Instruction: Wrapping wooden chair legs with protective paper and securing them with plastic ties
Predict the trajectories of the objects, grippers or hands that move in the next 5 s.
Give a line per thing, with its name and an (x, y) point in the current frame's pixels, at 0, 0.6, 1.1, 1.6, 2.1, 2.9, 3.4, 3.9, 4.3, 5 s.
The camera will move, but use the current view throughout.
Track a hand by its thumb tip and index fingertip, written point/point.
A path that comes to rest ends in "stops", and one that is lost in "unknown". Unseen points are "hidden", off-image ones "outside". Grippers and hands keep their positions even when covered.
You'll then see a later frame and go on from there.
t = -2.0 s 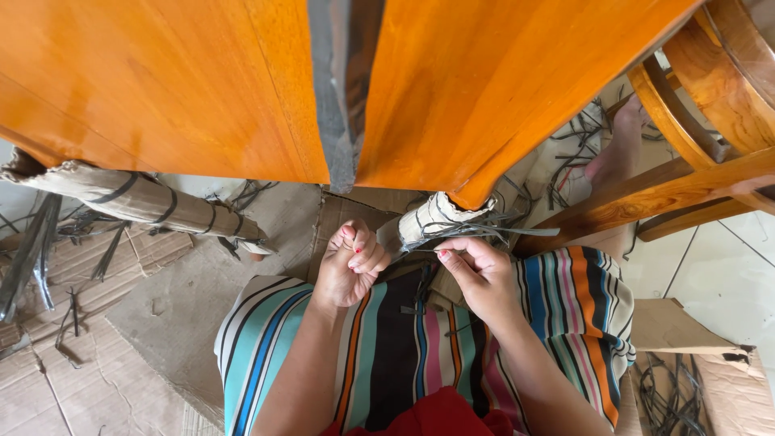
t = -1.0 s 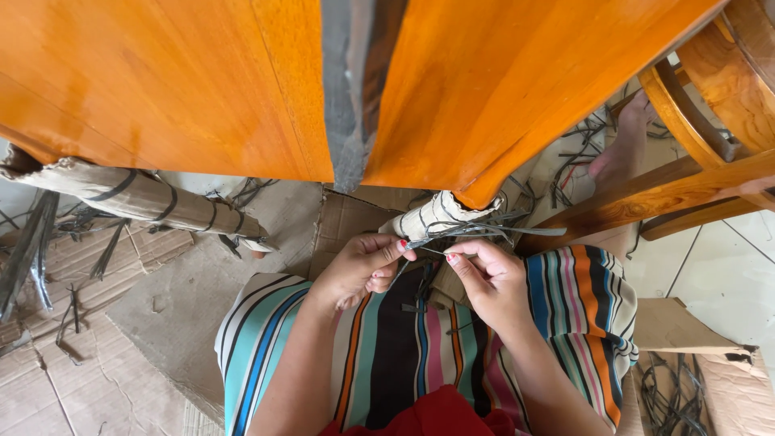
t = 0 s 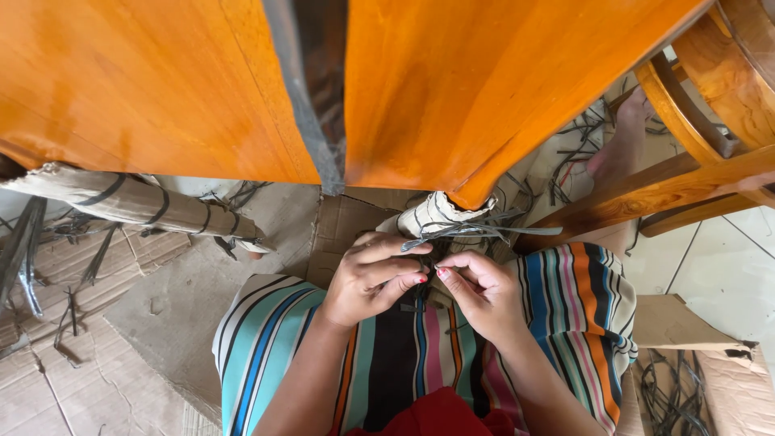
gray plastic tie: (423, 257) (420, 256) (427, 258) (430, 257) (407, 248) (399, 246) (404, 245) (409, 251) (411, 250) (409, 245)
left hand: (426, 276)/(423, 273) (422, 267)/(424, 262) (423, 264)/(430, 256) (421, 261)/(427, 263) (413, 259)/(417, 256) (402, 248)/(403, 243) (406, 252)/(406, 244) (414, 259)/(411, 241) (411, 254)/(411, 244) (410, 249)/(398, 233)
right hand: (442, 268)/(436, 268) (438, 270)/(434, 270) (434, 270)/(431, 268) (430, 271)/(426, 269) (434, 275)/(428, 273) (422, 256)/(411, 262) (426, 256)/(416, 260) (422, 253)/(413, 252) (424, 251)/(417, 250) (422, 249)/(419, 250)

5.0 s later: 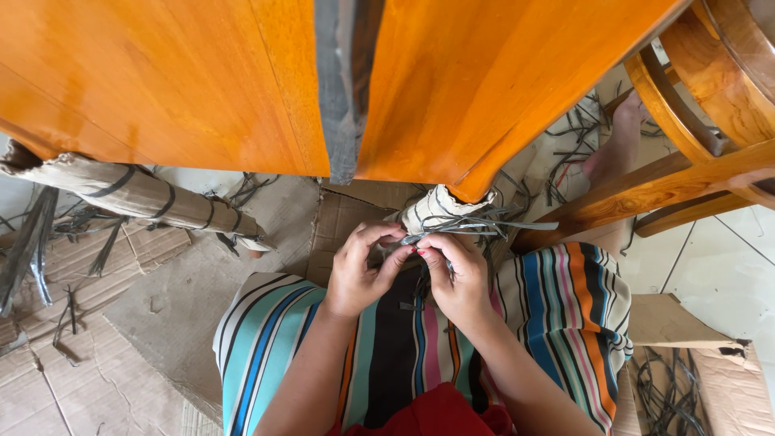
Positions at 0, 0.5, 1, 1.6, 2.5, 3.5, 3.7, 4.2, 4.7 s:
gray plastic tie: hidden hidden hidden hidden hidden (480, 288) (487, 276) (441, 287) (463, 281)
left hand: (410, 245)/(398, 229) (407, 239)/(405, 234) (408, 241)/(406, 238) (411, 253)/(411, 250) (381, 247)/(386, 252) (434, 294)/(417, 278) (439, 284)/(435, 275) (437, 264)/(453, 278) (421, 265)/(435, 272)
right hand: (422, 245)/(419, 246) (417, 247)/(418, 246) (419, 249)/(419, 246) (414, 254)/(414, 255) (437, 232)/(442, 230) (476, 289)/(484, 289) (499, 274)/(499, 280) (458, 309)/(450, 318) (497, 291)/(491, 290)

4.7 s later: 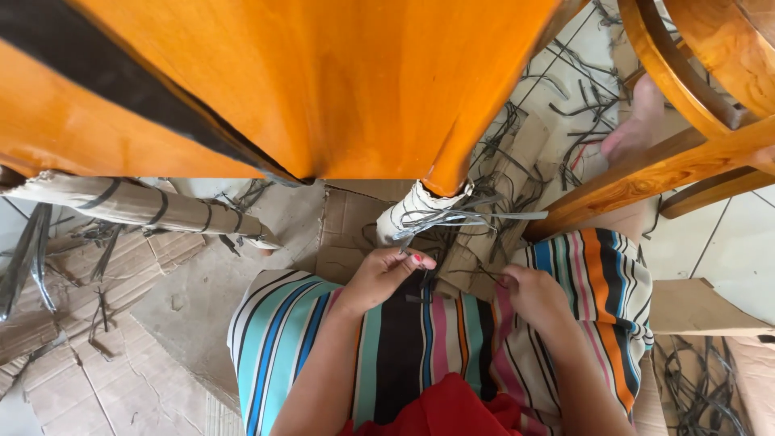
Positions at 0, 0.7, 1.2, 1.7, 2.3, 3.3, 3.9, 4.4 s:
gray plastic tie: (466, 271) (463, 262) (458, 266) (436, 266) (439, 238) (401, 243) (399, 246) (399, 250)
left hand: (419, 257)/(433, 263) (448, 281)/(452, 261) (444, 274)/(448, 259) (411, 252)/(423, 260) (387, 242)/(390, 245) (371, 220)/(388, 203) (374, 243)/(373, 235) (380, 254)/(377, 248)
right hand: (504, 280)/(499, 279) (476, 244)/(484, 244) (473, 251)/(473, 252) (461, 275)/(459, 273) (527, 227)/(521, 222) (419, 216)/(415, 212) (418, 238)/(411, 235) (413, 249)/(404, 246)

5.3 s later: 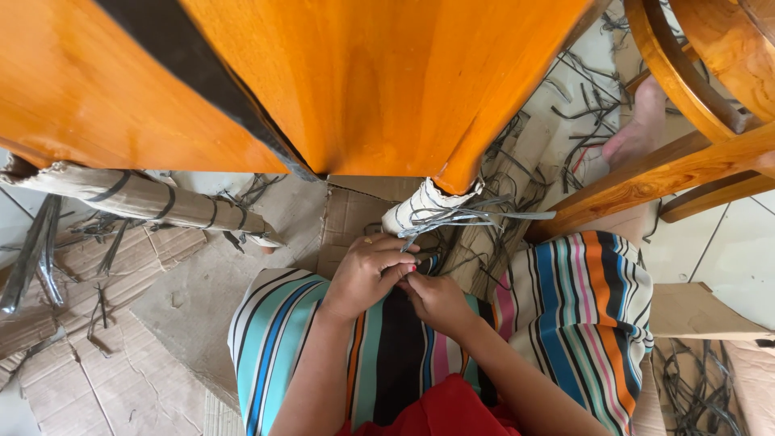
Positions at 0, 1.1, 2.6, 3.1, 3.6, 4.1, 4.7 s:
left hand: (416, 265)/(416, 264) (395, 258)/(405, 242) (392, 254)/(405, 242) (394, 255)/(407, 245) (395, 246)/(403, 242) (397, 251)/(392, 252) (398, 263)/(405, 261)
right hand: (403, 285)/(409, 289) (402, 264)/(402, 261) (404, 264)/(402, 267) (404, 265)/(402, 266) (406, 267)/(395, 264) (413, 263)/(406, 269) (415, 271)/(400, 268)

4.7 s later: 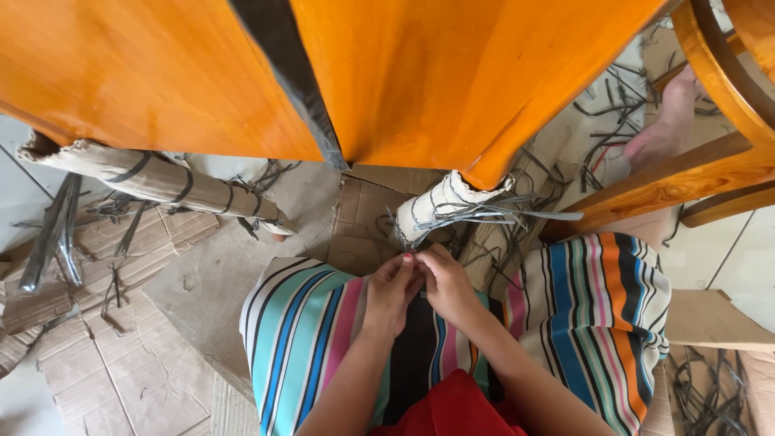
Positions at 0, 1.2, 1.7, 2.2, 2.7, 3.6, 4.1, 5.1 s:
gray plastic tie: (408, 249) (401, 254) (405, 255) (430, 236) (424, 240) (418, 239) stops
left hand: (409, 256)/(415, 255) (390, 256)/(388, 260) (355, 266)/(352, 257) (411, 242)/(409, 249) (418, 240)/(416, 232) (420, 247)/(415, 238) (416, 248)/(411, 242) (389, 260)/(393, 261)
right hand: (426, 265)/(411, 261) (419, 263)/(406, 261) (422, 245)/(424, 246) (457, 236)/(461, 229) (433, 255)/(432, 251) (417, 239)/(418, 232) (424, 242)/(422, 243) (425, 217)/(429, 206)

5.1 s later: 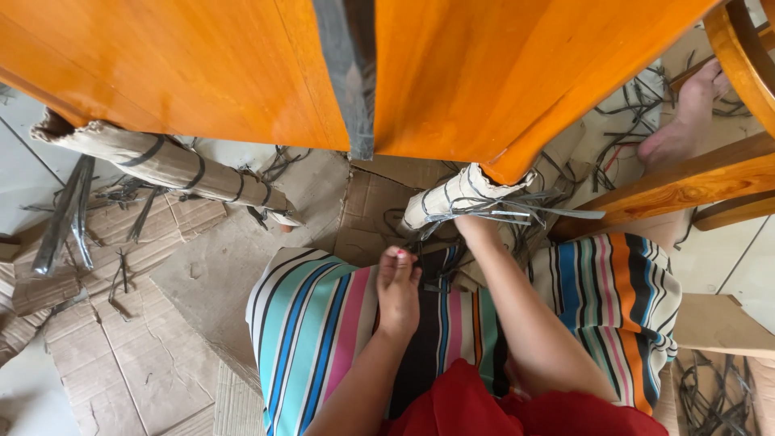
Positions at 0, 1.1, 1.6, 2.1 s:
orange wooden chair with paper-wrapped legs: (357, 75) (357, 75) outside outside
left hand: (397, 252)/(401, 253) (403, 254)/(391, 244) (461, 219)/(425, 193) (434, 208)/(435, 201)
right hand: (435, 210)/(440, 199) (537, 252)/(549, 223) (580, 141)/(564, 51) (590, 96)/outside

